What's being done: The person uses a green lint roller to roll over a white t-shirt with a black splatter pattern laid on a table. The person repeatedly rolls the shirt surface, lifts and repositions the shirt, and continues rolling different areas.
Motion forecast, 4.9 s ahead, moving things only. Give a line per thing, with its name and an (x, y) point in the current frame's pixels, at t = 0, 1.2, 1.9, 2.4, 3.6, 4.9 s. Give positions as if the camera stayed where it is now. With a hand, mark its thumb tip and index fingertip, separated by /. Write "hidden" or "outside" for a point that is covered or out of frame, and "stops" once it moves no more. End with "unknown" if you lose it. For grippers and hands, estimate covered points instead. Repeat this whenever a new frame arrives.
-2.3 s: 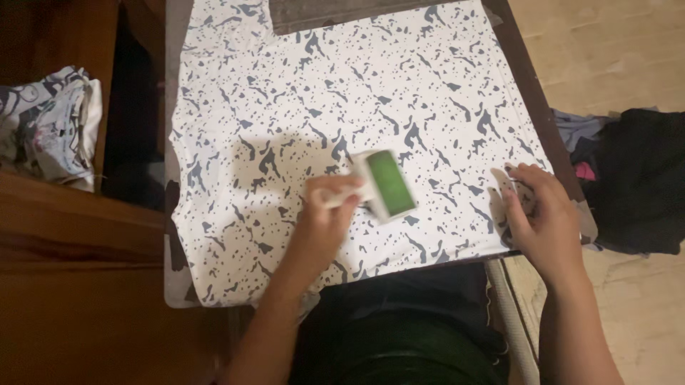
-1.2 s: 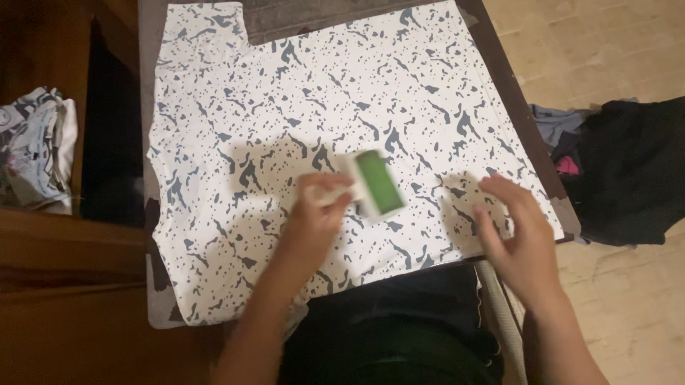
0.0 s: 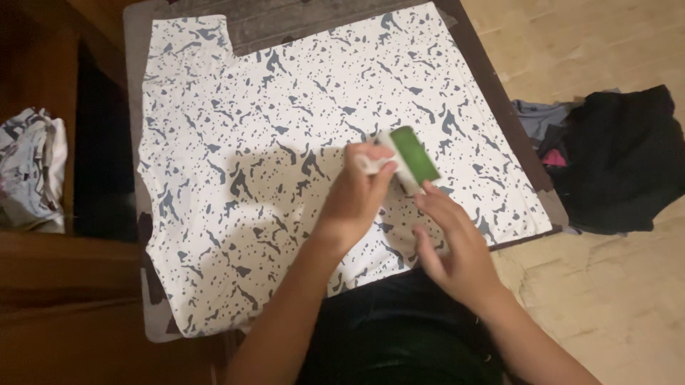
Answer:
green lint roller with white handle: (407, 159) (481, 202) (468, 179) (486, 168) (475, 122) (546, 186)
left hand: (388, 166)/(378, 156) (387, 223)/(375, 186) (391, 233)/(373, 187) (392, 230)/(375, 186) (391, 233)/(375, 189) (385, 228)/(372, 189)
right hand: (417, 232)/(421, 201) (530, 210)/(559, 193) (534, 167)/(548, 154) (508, 191)/(548, 177) (490, 141)/(521, 129) (613, 187)/(644, 180)

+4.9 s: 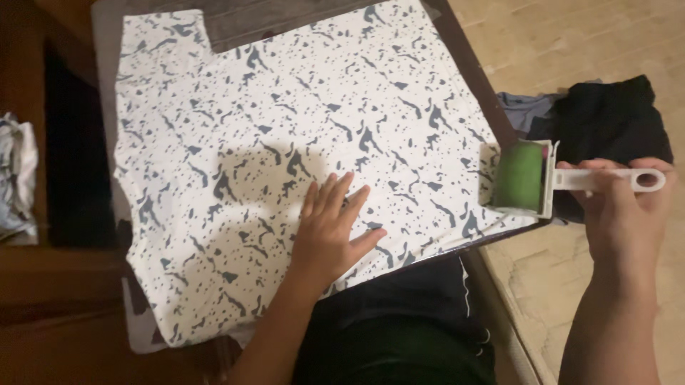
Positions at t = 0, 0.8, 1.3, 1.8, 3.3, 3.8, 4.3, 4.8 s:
green lint roller with white handle: (537, 179) (430, 203) (436, 197) (441, 189) (416, 199) (373, 192) stops
left hand: (381, 228)/(366, 189) (329, 215)/(328, 190) (299, 217)/(285, 193) (297, 217)/(283, 194) (299, 220)/(284, 194) (270, 185)/(258, 164) (249, 86)/(220, 60) (248, 70)/(216, 36)
right hand: (602, 176)/(631, 168) (482, 168)/(496, 154) (483, 161)/(501, 143) (489, 148)/(505, 135) (458, 156)/(464, 127) (404, 134)/(410, 106) (358, 82)/(363, 50) (343, 64)/(355, 24)

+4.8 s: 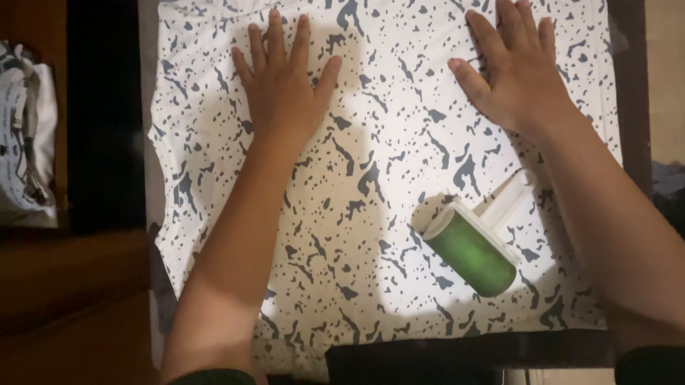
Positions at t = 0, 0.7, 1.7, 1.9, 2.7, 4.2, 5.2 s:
green lint roller with white handle: (477, 241) (477, 241) (425, 280) (400, 333) (404, 345) (367, 377) (387, 365)
white t-shirt with black splatter pattern: (377, 173) (370, 143) (377, 146) stops
left hand: (335, 62)/(301, 18) (315, 30)/outside (280, 314)/(237, 283) (265, 321)/(234, 290) (205, 343)/(192, 321) (223, 331)/(206, 306) (213, 343)/(189, 329)
right hand: (456, 66)/(476, 14) (495, 38)/outside (477, 284)/(468, 261) (446, 325)/(465, 288) (465, 320)/(481, 317) (421, 330)/(431, 337) (437, 313)/(446, 319)

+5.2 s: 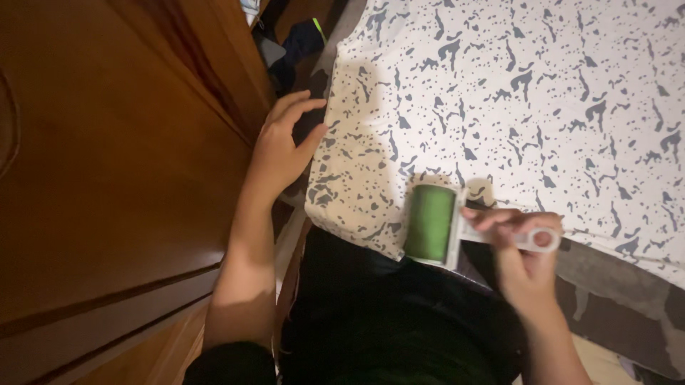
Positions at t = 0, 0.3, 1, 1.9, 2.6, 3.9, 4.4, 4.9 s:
green lint roller with white handle: (445, 226) (347, 221) (450, 226) (494, 219) (379, 91) (523, 191) (557, 212) (583, 215)
left hand: (323, 128)/(320, 103) (306, 115)/(306, 98) (306, 111)/(308, 94) (391, 171)/(390, 148) (397, 191)/(395, 178) (431, 178)/(423, 152) stops
right hand: (498, 231)/(513, 228) (384, 227)/(392, 225) (498, 253)/(520, 248) (546, 250)/(576, 245) (414, 100)/(430, 92) (552, 216)/(577, 216) (595, 240)/(629, 244) (629, 240)/(652, 243)

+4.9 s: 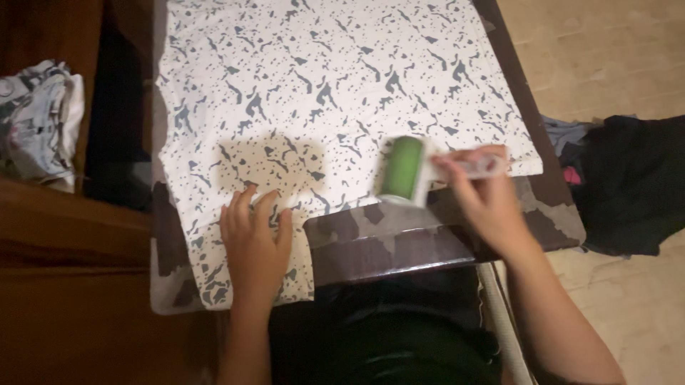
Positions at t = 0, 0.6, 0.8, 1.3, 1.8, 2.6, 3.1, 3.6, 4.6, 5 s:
green lint roller with white handle: (413, 170) (414, 149) (392, 138) (532, 186) (423, 120) (453, 116) (487, 166) (472, 98) (496, 115) (501, 110)
right hand: (451, 168)/(462, 162) (444, 151)/(459, 143) (424, 140)/(440, 131) (583, 187)/(607, 191) (450, 134)/(475, 120) (470, 137)/(499, 126) (504, 196)/(538, 185) (483, 108)/(513, 97) (505, 133)/(537, 126) (510, 128)/(542, 121)

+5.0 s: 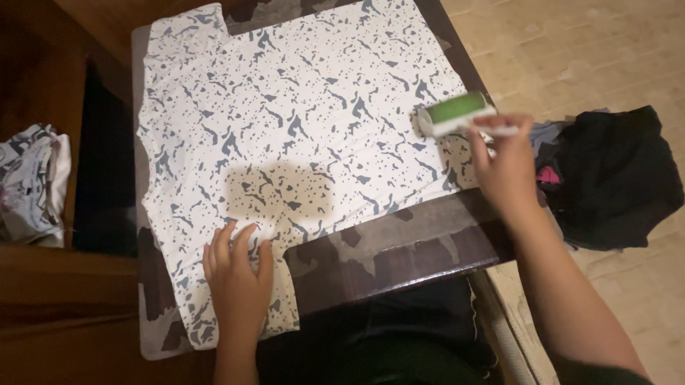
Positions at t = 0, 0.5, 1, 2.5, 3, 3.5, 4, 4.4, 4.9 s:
green lint roller with white handle: (460, 115) (480, 143) (512, 143) (483, 151) (330, 222) (477, 156) (358, 200) (406, 184) (436, 202)
left hand: (267, 243)/(251, 229) (267, 242)/(251, 229) (268, 243)/(251, 230) (261, 248)/(244, 232) (263, 248)/(246, 233) (262, 248)/(246, 233) (265, 248)/(247, 234) (264, 250)/(247, 236) (276, 268)/(262, 244)
right hand: (472, 131)/(500, 121) (498, 167)/(530, 158) (555, 159)/(583, 144) (529, 131)/(540, 121) (360, 193)/(357, 180) (513, 134)/(522, 126) (388, 173)/(390, 165) (442, 162)/(451, 146) (477, 189)/(494, 162)

